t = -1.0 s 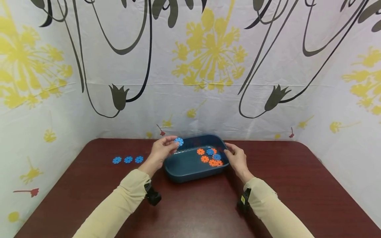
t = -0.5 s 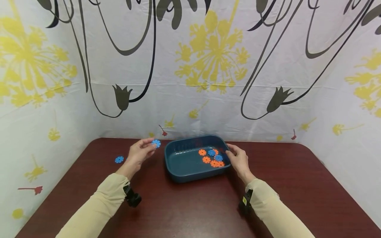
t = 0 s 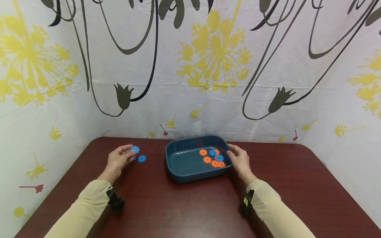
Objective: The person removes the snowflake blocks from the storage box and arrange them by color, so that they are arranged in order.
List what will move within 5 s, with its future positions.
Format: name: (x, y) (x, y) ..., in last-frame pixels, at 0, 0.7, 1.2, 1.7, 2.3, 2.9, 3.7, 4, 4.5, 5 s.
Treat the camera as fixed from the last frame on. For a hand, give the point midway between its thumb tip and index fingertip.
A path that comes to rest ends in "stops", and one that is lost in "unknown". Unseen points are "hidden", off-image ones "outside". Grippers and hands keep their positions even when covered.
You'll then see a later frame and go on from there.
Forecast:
blue snowflake block: (135, 149) (111, 155) (107, 158) stops
left hand: (136, 148) (112, 154) (109, 157) (109, 157) (109, 158) (111, 154) (171, 139) (192, 141) (212, 147) (220, 151)

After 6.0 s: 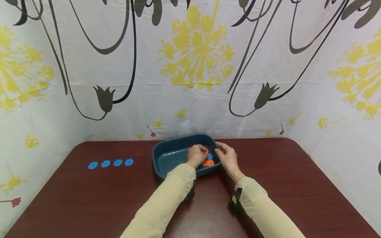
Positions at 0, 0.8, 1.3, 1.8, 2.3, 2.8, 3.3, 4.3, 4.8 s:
blue snowflake block: (210, 157) (210, 156) (209, 156) (209, 156) (210, 156) (209, 155) (204, 150) (181, 144) (163, 145)
left hand: (211, 153) (211, 155) (211, 156) (211, 157) (210, 156) (211, 153) (207, 148) (184, 142) (164, 144)

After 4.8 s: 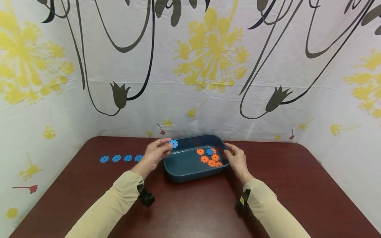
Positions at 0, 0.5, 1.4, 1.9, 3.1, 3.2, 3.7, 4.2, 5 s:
blue snowflake block: (173, 143) (152, 147) (124, 153) (110, 155) (93, 157) stops
left hand: (174, 142) (153, 145) (125, 151) (111, 153) (95, 157) (94, 157) (92, 158) (92, 159) (111, 144)

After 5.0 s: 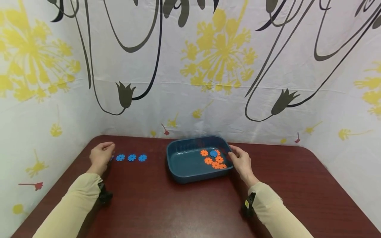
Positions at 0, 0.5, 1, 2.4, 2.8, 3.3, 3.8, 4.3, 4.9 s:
left hand: (116, 144) (160, 137) (197, 139) (218, 146) (218, 148) (218, 150) stops

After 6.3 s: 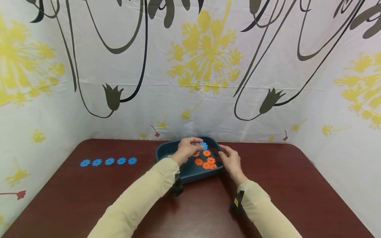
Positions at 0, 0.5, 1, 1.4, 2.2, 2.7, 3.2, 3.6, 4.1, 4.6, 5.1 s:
blue snowflake block: (204, 146) (195, 146) (183, 147) (172, 146) (144, 150) (123, 154) (100, 157) (83, 158) (75, 161) stops
left hand: (207, 144) (198, 144) (185, 144) (174, 144) (145, 148) (124, 152) (103, 154) (88, 155) (79, 159) (75, 160) (73, 162)

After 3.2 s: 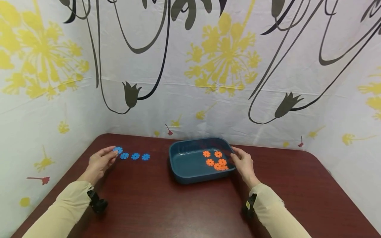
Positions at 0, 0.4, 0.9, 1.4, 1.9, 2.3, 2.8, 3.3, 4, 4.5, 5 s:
blue snowflake block: (118, 151) (103, 151) (95, 153) stops
left hand: (120, 148) (106, 149) (98, 152) (94, 153) (92, 154) (92, 154) (91, 155) (119, 139) (201, 145) (214, 154) (213, 157)

